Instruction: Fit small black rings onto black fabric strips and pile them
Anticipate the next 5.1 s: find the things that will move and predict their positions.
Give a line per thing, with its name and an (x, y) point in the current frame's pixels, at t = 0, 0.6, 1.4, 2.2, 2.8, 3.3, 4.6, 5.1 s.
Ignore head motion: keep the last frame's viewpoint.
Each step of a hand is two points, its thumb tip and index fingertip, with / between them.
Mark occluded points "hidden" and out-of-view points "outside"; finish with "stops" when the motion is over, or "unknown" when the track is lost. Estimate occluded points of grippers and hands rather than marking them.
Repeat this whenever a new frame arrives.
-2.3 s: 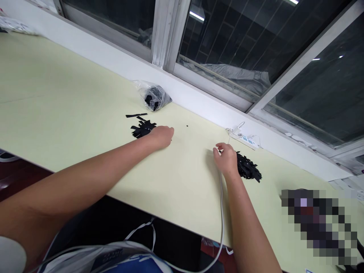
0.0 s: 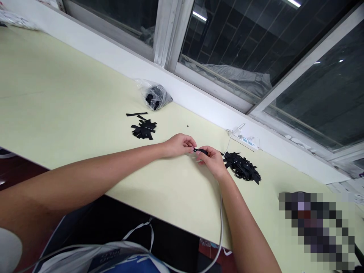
black fabric strip: (201, 151) (203, 151) (203, 153) (196, 156) (194, 155) (192, 151) (194, 149) (188, 149)

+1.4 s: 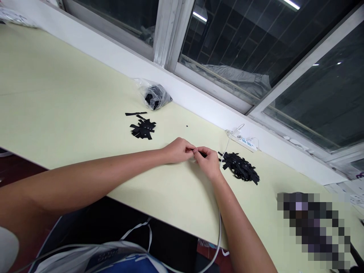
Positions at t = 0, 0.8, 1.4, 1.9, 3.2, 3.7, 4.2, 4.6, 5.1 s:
black fabric strip: (202, 154) (196, 157) (195, 155) (192, 151) (196, 149) (191, 150) (192, 149) (192, 147) (191, 146)

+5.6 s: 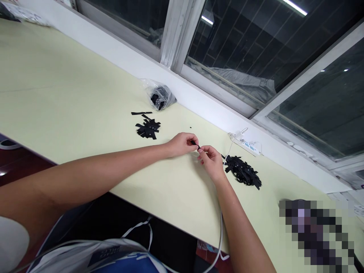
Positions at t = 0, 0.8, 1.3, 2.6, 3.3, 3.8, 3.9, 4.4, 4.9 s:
black fabric strip: (196, 144) (193, 133) (192, 136) (199, 153) (197, 155) (198, 149) (196, 145) (220, 149) hidden
left hand: (198, 148)/(198, 147) (192, 132)/(192, 131) (192, 135)/(192, 135) (197, 149)/(199, 150) (196, 153)/(197, 151) (199, 149)/(200, 148) (200, 149)/(200, 148) (193, 141)/(195, 142) (191, 144)/(193, 143)
right hand: (199, 150)/(199, 151) (193, 152)/(189, 147) (198, 158)/(195, 160) (201, 147)/(205, 147) (196, 150)/(201, 149) (199, 148)/(202, 145) (199, 148)/(201, 145) (222, 151)/(222, 153) (238, 166)/(241, 165)

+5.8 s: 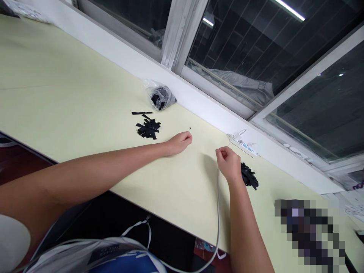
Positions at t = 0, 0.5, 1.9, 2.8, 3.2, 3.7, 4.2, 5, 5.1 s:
black fabric strip: hidden hidden hidden (194, 150) (194, 157) (196, 155) (206, 150) (204, 150) (202, 149)
black fabric strip: hidden hidden hidden hidden hidden (188, 158) (194, 151) (191, 157) (191, 157)
left hand: (190, 142)/(189, 144) (191, 147)/(191, 148) (156, 126)/(156, 122) (195, 153)/(196, 154) (195, 156)/(192, 156) (194, 156)/(191, 157) (196, 150)/(191, 152) (190, 144)/(189, 144) (193, 144)/(194, 143)
right hand: (218, 150)/(217, 154) (183, 260)/(172, 254) (193, 190)/(191, 198) (195, 153)/(193, 147) (194, 154)/(193, 159) (196, 154)/(197, 158) (207, 148)/(206, 152) (203, 149)/(204, 153) (200, 149)/(203, 154)

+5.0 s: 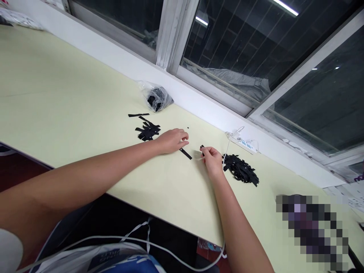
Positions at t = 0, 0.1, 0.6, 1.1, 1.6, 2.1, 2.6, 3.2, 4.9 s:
black fabric strip: (202, 148) (201, 148) (197, 151) (194, 149) (195, 148) (198, 150) (193, 154) (195, 149) (200, 152)
left hand: (188, 143)/(187, 143) (191, 143)/(192, 142) (191, 152)/(194, 154) (192, 148)/(192, 150) (190, 149)/(192, 150) (192, 148)/(192, 150) (195, 150)/(198, 153) (192, 148)/(199, 146) (191, 151)/(194, 154)
right hand: (201, 147)/(202, 152) (199, 148)/(202, 152) (193, 151)/(197, 154) (195, 148)/(196, 152) (199, 148)/(201, 151) (203, 145)/(202, 150) (198, 147)/(195, 150) (196, 149)/(200, 150) (194, 150)/(196, 149)

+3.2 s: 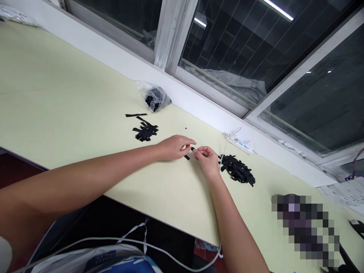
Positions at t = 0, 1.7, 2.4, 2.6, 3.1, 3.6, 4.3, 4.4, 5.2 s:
black fabric strip: (193, 149) (198, 153) (196, 150) (197, 148) (203, 147) (201, 148) stops
left hand: (190, 149)/(197, 147) (189, 152)/(192, 155) (186, 141)/(192, 143) (189, 142)/(192, 144) (187, 150)/(188, 152) (181, 148)/(182, 150) stops
right hand: (194, 149)/(198, 151) (192, 150)/(194, 150) (197, 150)/(196, 150) (199, 148)/(198, 149) (205, 148)/(204, 147) (204, 148)/(202, 148) (202, 149)/(201, 148) stops

